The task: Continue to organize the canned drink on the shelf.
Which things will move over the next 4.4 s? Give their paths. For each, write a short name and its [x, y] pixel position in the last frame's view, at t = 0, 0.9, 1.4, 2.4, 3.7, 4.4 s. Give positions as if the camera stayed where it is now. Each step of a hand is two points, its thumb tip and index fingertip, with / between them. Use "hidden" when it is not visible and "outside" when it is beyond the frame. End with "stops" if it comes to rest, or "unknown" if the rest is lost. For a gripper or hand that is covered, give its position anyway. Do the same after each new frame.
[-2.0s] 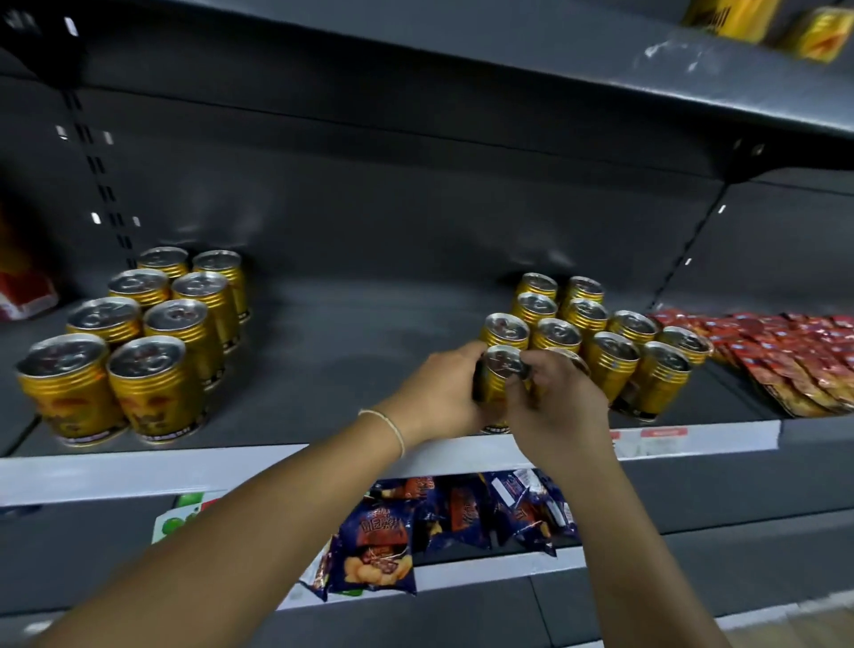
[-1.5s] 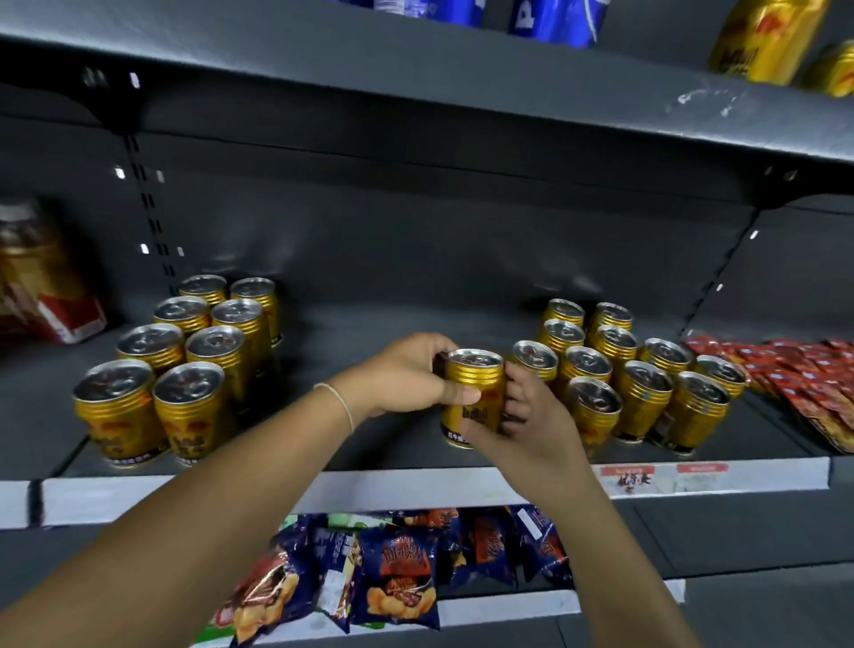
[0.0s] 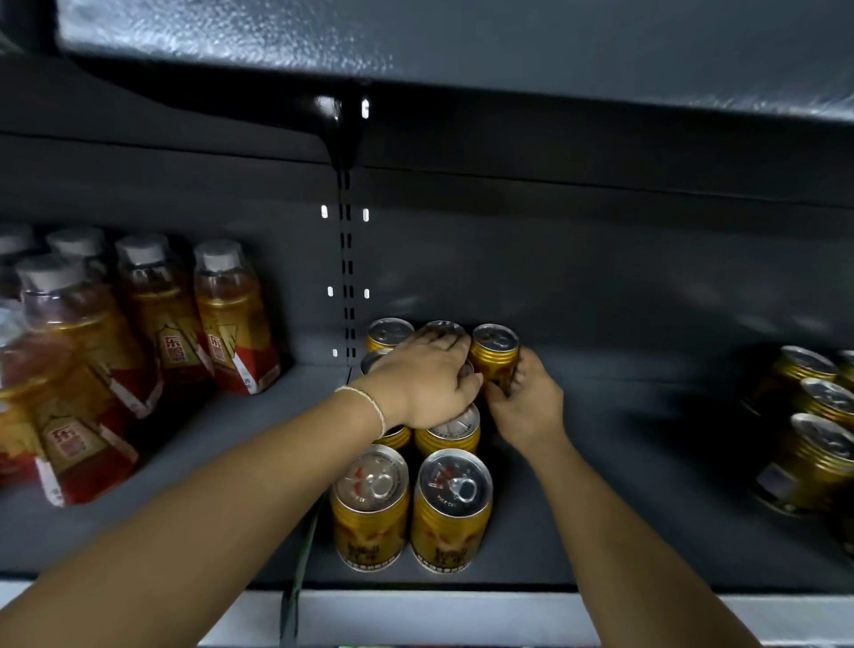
gold Red Bull can: hidden hidden [816, 471] [637, 399] [505, 397] [508, 388]
left hand: [482, 370]/[467, 326] [530, 366]/[506, 353] [762, 487]/[738, 462] [625, 434]/[610, 389] [476, 388]/[483, 357] [480, 387]/[482, 375]
right hand: [478, 386]/[496, 357] [645, 376]/[649, 359] [811, 452]/[795, 413] [650, 394]/[615, 373] [491, 428]/[513, 374] [527, 408]/[562, 363]

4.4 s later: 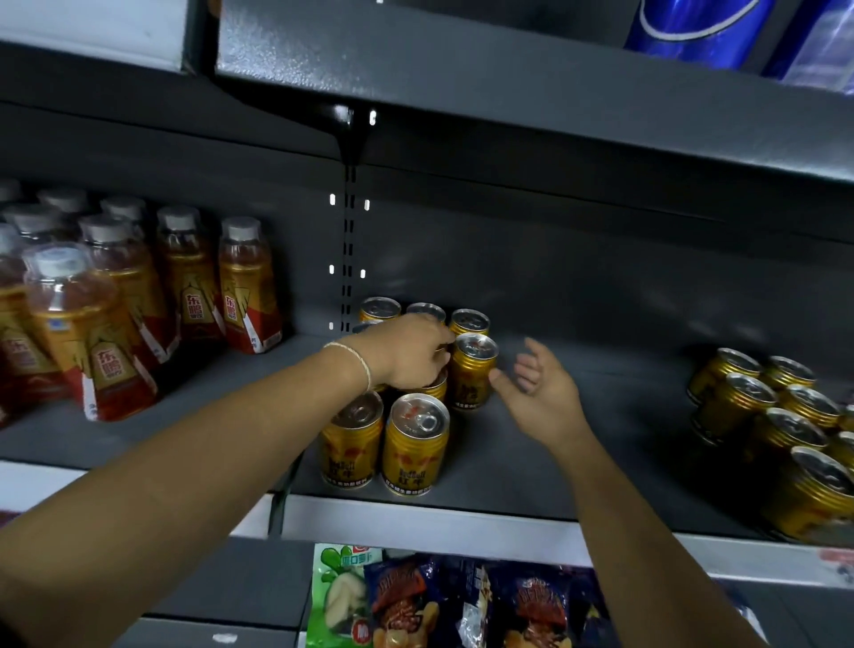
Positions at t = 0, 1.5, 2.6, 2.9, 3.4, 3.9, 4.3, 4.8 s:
gold Red Bull can: [809, 493] [739, 463] [475, 406] [474, 402] [475, 401] [478, 393] stops
gold Red Bull can: [779, 445] [779, 445] [779, 445] [779, 445] [779, 445] [779, 445] [779, 445] [755, 452]
left hand: [449, 352]/[453, 346] [770, 513]/[718, 437] [451, 383]/[443, 369] [450, 374]/[443, 376] [446, 374]/[458, 367] [464, 370]/[464, 367] [681, 415]/[674, 369] [746, 469]/[728, 429]
right hand: [489, 377]/[523, 345] [730, 393]/[746, 382] [458, 427]/[478, 380] [458, 423]/[483, 382] [461, 421]/[481, 375] [490, 418]/[521, 382] [721, 419]/[731, 396] [785, 434]/[787, 419]

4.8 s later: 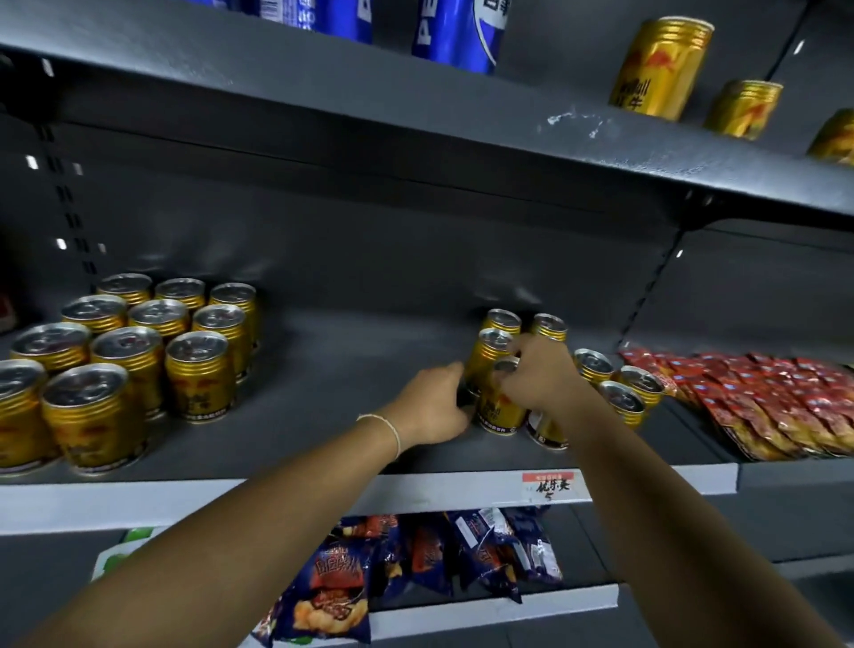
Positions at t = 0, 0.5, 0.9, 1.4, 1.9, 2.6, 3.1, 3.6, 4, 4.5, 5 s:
gold Red Bull can: [502, 397] [412, 382] [291, 355] [203, 405] [185, 419] [176, 416] [172, 409] stops
gold Red Bull can: [492, 350] [492, 350] [492, 350] [492, 350] [492, 350] [492, 350] [492, 350] [485, 364] [457, 359] [366, 303] [290, 323]
left hand: [469, 410]/[466, 377] [416, 426]/[406, 366] [283, 405]/[282, 340] [154, 366]/[167, 328] [153, 365]/[171, 336] [155, 364]/[178, 336] [305, 351]/[311, 336] [458, 370]/[449, 349] [458, 386]/[452, 343] [368, 331]/[364, 314] [230, 296]/[243, 297]
right hand: [498, 374]/[508, 362] [402, 343]/[424, 316] [255, 362]/[277, 344] [170, 428]/[218, 381] [159, 450]/[199, 383] [160, 460]/[199, 390] [365, 381]/[380, 359] [484, 340]/[496, 335] [451, 316]/[476, 319] [342, 291]/[359, 294] [268, 326]/[288, 314]

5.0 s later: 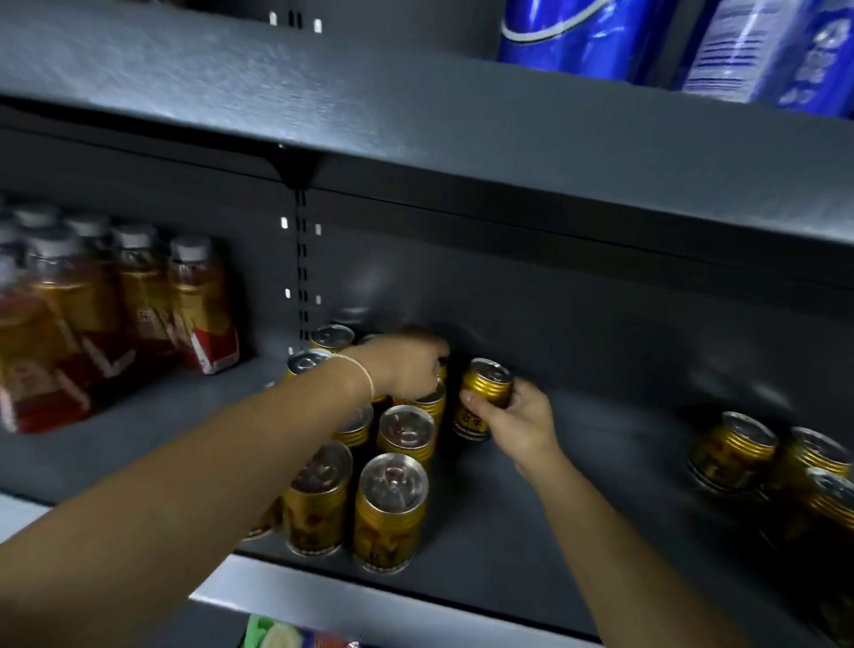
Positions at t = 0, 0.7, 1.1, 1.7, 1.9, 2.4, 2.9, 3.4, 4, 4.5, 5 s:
gold Red Bull can: [482, 398] [475, 389] [475, 388] [476, 378] stops
gold Red Bull can: [731, 453] [731, 453] [731, 453] [723, 463] [729, 463] [693, 453] [597, 423] [512, 434] [471, 428] [470, 425] [475, 417]
left hand: [433, 366]/[440, 365] [425, 394]/[463, 356] [428, 390]/[465, 356] [611, 432]/[607, 410] [653, 451]/[642, 426] [642, 463]/[621, 444] [602, 463]/[583, 416] [446, 365]/[465, 353] [441, 399]/[460, 384] [438, 398]/[453, 388] [447, 405]/[462, 403]
right hand: [460, 399]/[478, 385] [456, 421]/[480, 382] [462, 426]/[486, 386] [690, 415]/[709, 405] [720, 438]/[730, 426] [688, 427]/[690, 393] [604, 384]/[601, 371] [493, 440]/[524, 414] [448, 466]/[481, 409] [450, 461]/[482, 409] [462, 456]/[517, 403]

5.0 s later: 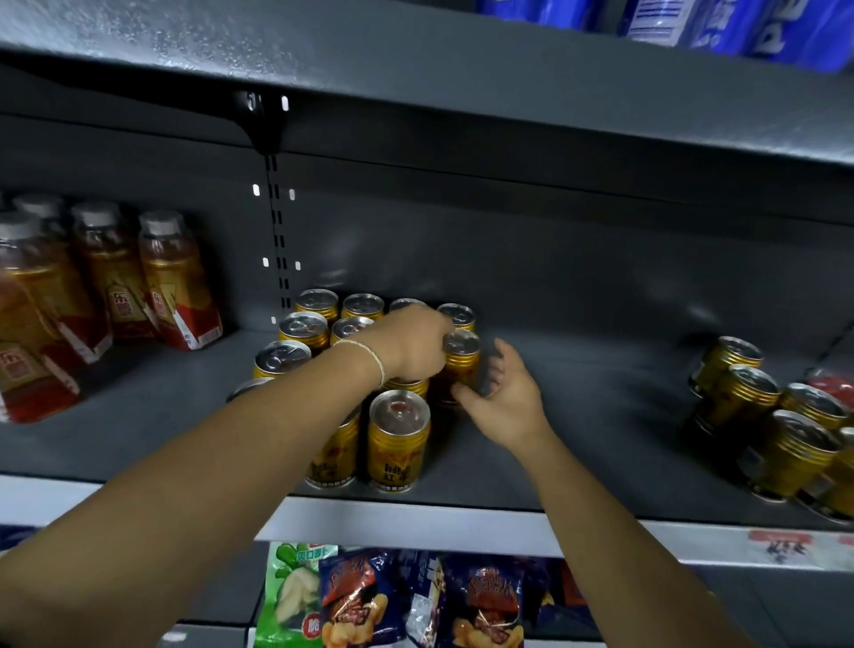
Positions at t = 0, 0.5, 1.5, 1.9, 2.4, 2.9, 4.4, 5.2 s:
gold Red Bull can: [786, 454] [806, 470] [717, 422] [582, 392] [458, 409] [453, 401] [457, 386] [457, 386]
gold Red Bull can: outside outside outside outside outside outside outside [822, 471]
left hand: [432, 346]/[444, 345] [683, 415]/[678, 385] [712, 459]/[680, 402] [573, 422]/[565, 382] [419, 358]/[437, 355] [424, 377]/[439, 363] [651, 427]/[656, 418] [825, 503]/[810, 469]
right hand: [449, 391]/[491, 342] [744, 411]/[750, 406] [684, 353]/[693, 357] [570, 371]/[557, 374] [440, 421]/[454, 383] [430, 438]/[456, 385] [703, 430]/[707, 408] [830, 447]/[853, 436]

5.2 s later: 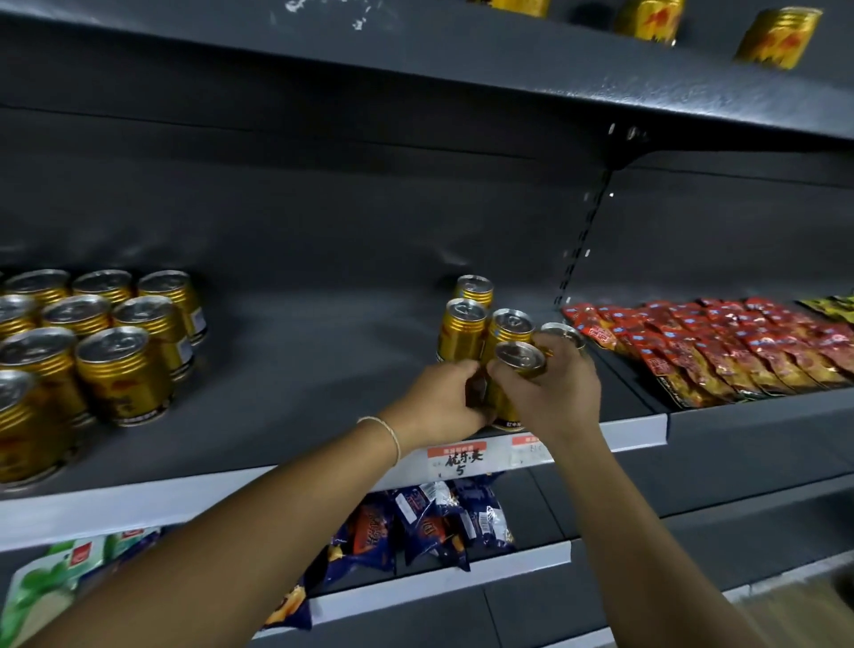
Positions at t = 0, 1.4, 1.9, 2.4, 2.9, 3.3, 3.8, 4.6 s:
gold Red Bull can: [512, 383] [76, 431] [78, 429] [95, 425] [92, 434] stops
gold Red Bull can: [462, 330] [462, 330] [462, 330] [462, 330] [462, 330] [459, 327] [458, 337] [301, 256]
left hand: [493, 412]/[491, 384] [63, 362]/[90, 334] [68, 368]/[98, 329] [70, 372]/[99, 329] [176, 359]/[198, 335] [377, 353]/[380, 325] [417, 347]/[409, 327] [301, 303]/[284, 267]
right hand: [493, 361]/[518, 347] [76, 444]/[101, 386] [78, 457]/[104, 385] [90, 458]/[137, 387] [244, 373]/[248, 356] [429, 330]/[441, 315] [445, 315]/[449, 305] [254, 250]/[283, 237]

